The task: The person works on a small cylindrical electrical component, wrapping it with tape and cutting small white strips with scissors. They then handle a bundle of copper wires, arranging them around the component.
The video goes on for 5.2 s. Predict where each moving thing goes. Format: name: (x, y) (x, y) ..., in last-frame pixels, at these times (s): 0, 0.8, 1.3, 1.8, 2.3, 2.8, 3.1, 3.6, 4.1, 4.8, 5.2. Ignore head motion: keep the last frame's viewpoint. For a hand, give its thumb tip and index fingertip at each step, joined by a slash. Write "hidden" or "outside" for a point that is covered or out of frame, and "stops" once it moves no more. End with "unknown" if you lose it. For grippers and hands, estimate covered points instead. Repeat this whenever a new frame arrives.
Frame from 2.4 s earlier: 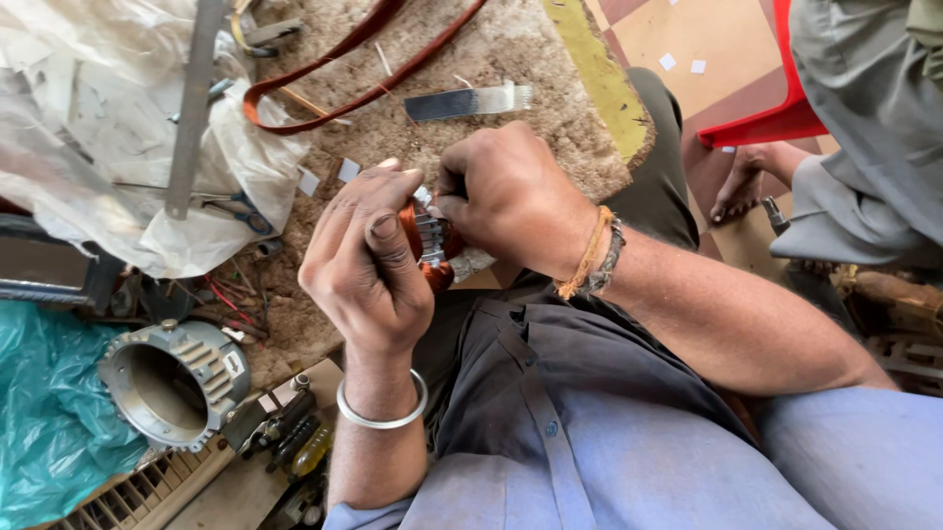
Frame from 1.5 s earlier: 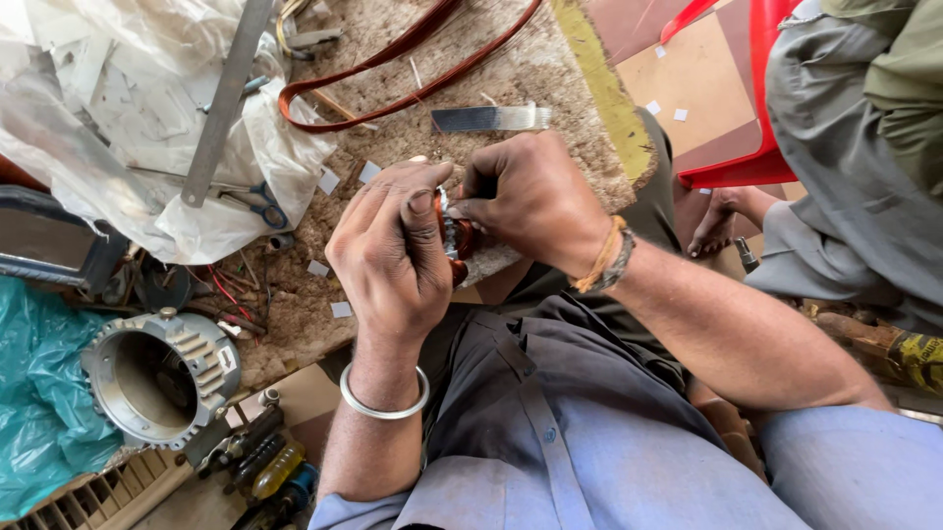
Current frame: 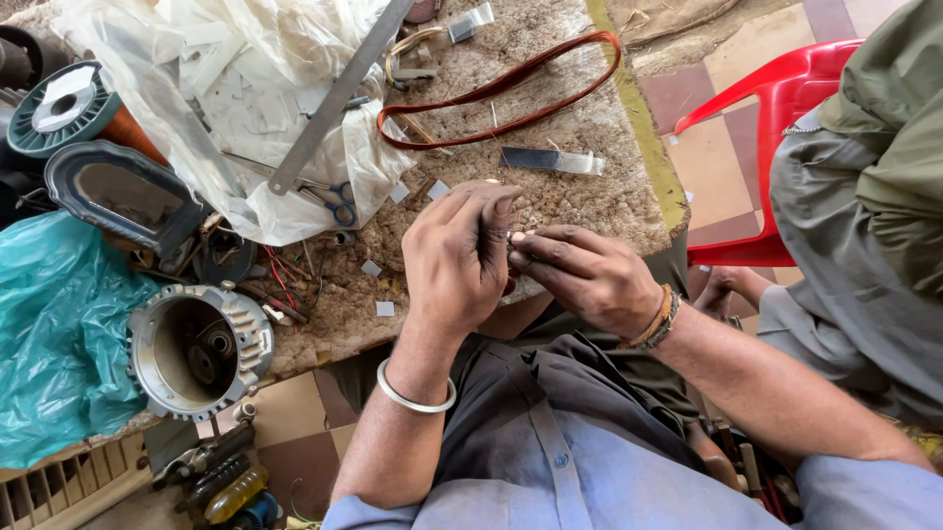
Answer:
motor stator with copper windings: (498, 253) (473, 237) (468, 212) (469, 203) (465, 200) (469, 198) (477, 198) (460, 205) (462, 202) (469, 199) (461, 211)
left hand: (506, 197)/(513, 190) (449, 270)/(410, 210) (493, 246)/(463, 224) (463, 258)/(448, 219) (468, 246)/(446, 215) (460, 252)/(441, 218) (458, 238)/(444, 217) (486, 251)/(446, 214) (481, 253)/(446, 217) (478, 248)/(448, 217) (335, 194)/(410, 134)
right hand: (545, 278)/(515, 253) (537, 269)/(514, 246) (533, 227)/(520, 202) (520, 228)/(513, 183) (518, 229)/(513, 187) (522, 233)/(510, 188) (521, 236)/(513, 197) (507, 236)/(500, 203) (515, 248)/(512, 209) (523, 247)/(518, 212) (532, 153)/(482, 104)

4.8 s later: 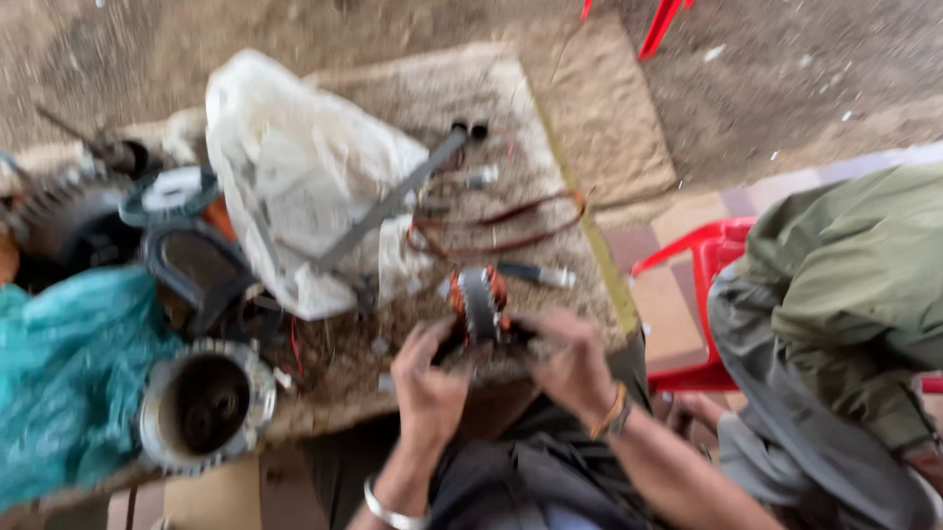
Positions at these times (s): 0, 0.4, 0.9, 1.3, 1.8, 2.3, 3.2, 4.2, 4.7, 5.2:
left hand: (479, 345)/(458, 316) (379, 287)/(440, 252) (446, 287)/(481, 265) (445, 300)/(477, 263) (400, 297)/(473, 256) (444, 296)/(470, 253) (478, 366)/(459, 321) (475, 345)/(463, 314) (478, 349)/(464, 309) (492, 355)/(469, 313)
right hand: (515, 348)/(514, 318) (530, 270)/(496, 237) (486, 299)/(456, 283) (487, 303)/(465, 284) (535, 256)/(472, 267) (509, 277)/(467, 280) (516, 350)/(512, 314) (508, 327)/(507, 313) (483, 337)/(480, 314) (508, 309)/(499, 305)

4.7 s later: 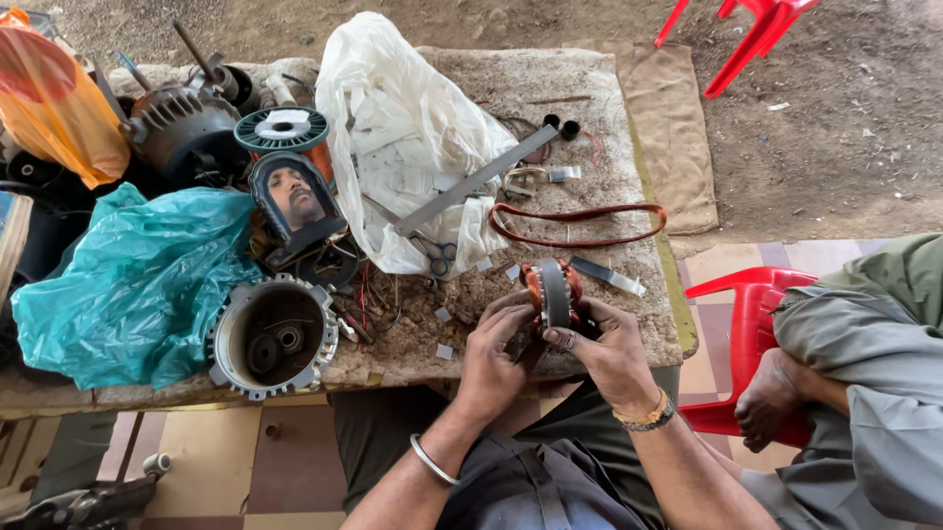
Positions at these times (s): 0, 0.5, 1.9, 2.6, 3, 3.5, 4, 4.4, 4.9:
left hand: (541, 344)/(538, 303) (556, 352)/(541, 307) (544, 356)/(526, 305) (437, 162)/(440, 180) (387, 146)/(379, 131) (396, 149)/(388, 134) (362, 118)/(369, 115) (377, 116)/(379, 111) (389, 97)/(388, 96)
right hand: (550, 334)/(549, 312) (577, 312)/(565, 307) (529, 336)/(546, 272) (542, 353)/(561, 278) (539, 354)/(549, 292) (546, 350)/(550, 290) (543, 341)/(550, 287) stops

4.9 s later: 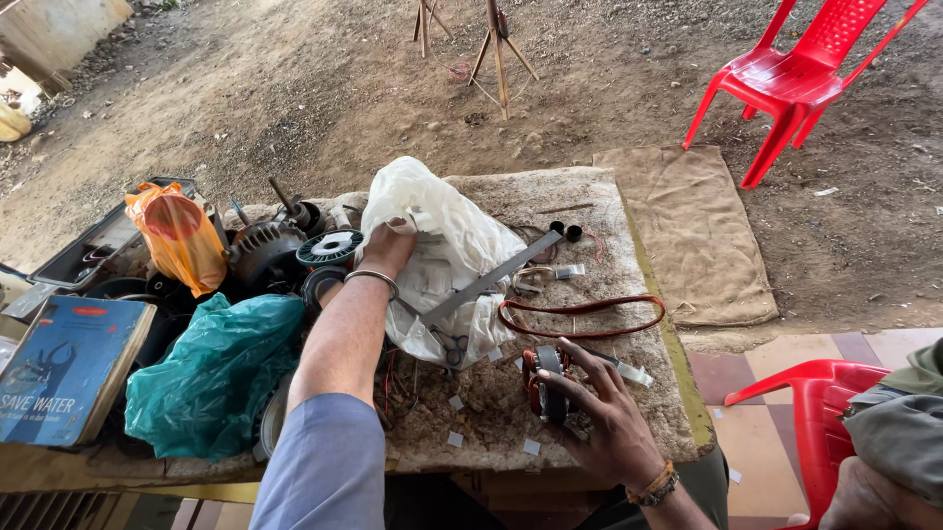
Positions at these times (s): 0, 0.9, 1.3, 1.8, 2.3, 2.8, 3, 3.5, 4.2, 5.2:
left hand: (413, 218)/(415, 216) (408, 232)/(406, 233) (427, 228)/(408, 249) (429, 285)/(421, 272) (420, 256)/(419, 248) (419, 255)/(418, 234) (425, 239)/(412, 235) (423, 210)/(419, 244) (395, 262)/(390, 256) (418, 274)/(398, 272)

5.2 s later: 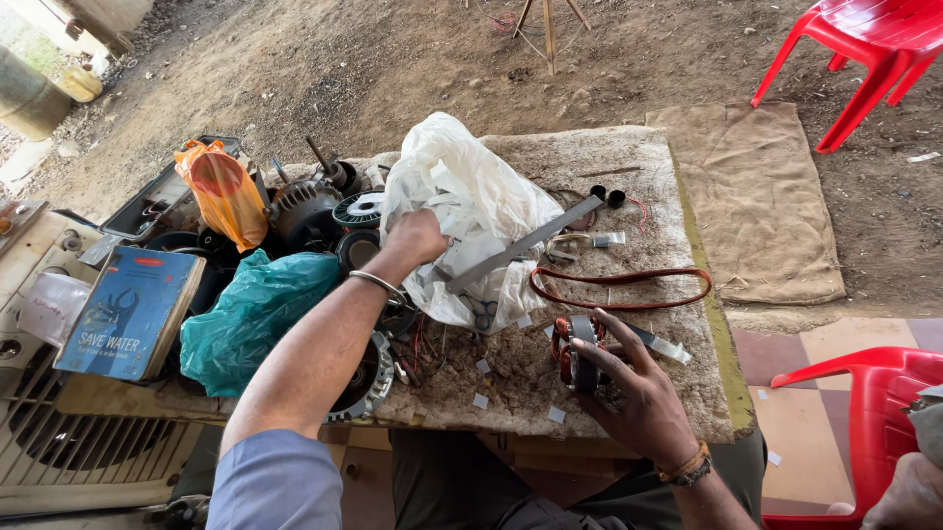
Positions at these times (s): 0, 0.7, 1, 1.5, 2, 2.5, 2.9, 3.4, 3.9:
folded white insulation strip: hidden hidden hidden hidden hidden hidden hidden (511, 345) (483, 354)
white insulation strip: hidden hidden hidden hidden hidden hidden hidden (542, 351) (521, 370)
left hand: (451, 236)/(431, 234) (443, 204)/(432, 210) (450, 210)/(438, 208) (466, 254)/(443, 251) (459, 250)/(444, 242) (455, 254)/(436, 245) (454, 236)/(442, 239) (522, 365)/(504, 348) (500, 366)/(489, 358)

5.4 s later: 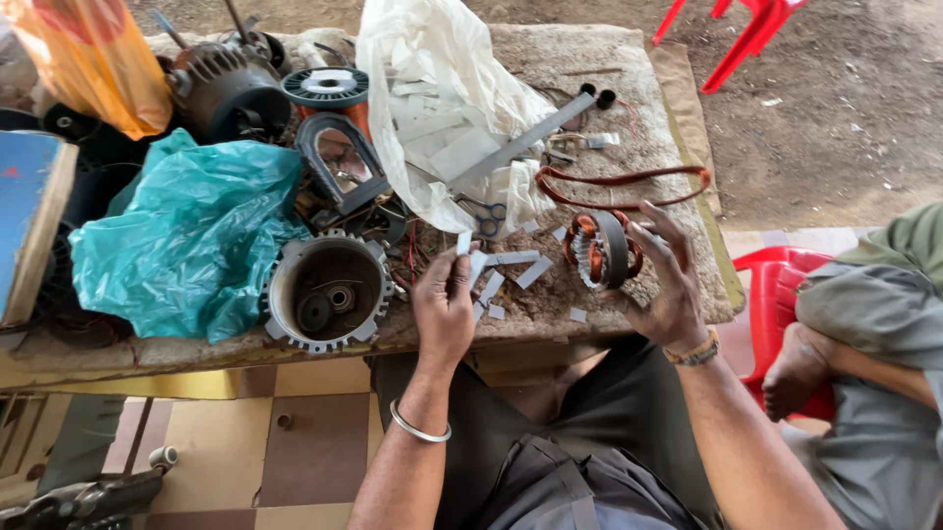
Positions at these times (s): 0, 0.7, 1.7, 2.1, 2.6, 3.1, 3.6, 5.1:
motor stator with copper windings: (603, 249) (603, 249) (603, 249) (606, 251) (604, 252) (604, 253) (601, 255) (579, 264)
folded white insulation strip: (464, 244) (486, 273) (705, 253) (671, 250) (631, 253) (591, 256) hidden hidden
left hand: (462, 258)/(474, 252) (471, 286)/(465, 282) (570, 278)/(571, 267) (571, 269)/(569, 253) (572, 276)/(571, 254) (579, 268)/(571, 253) (569, 273)/(570, 255) (559, 283)/(556, 262)
right hand: (598, 297)/(634, 227) (572, 372)/(597, 321) (705, 262)/(704, 257) (656, 253)/(647, 236) (639, 255)/(638, 247) (628, 256)/(625, 244) (626, 254)/(622, 236) (610, 268)/(615, 253)

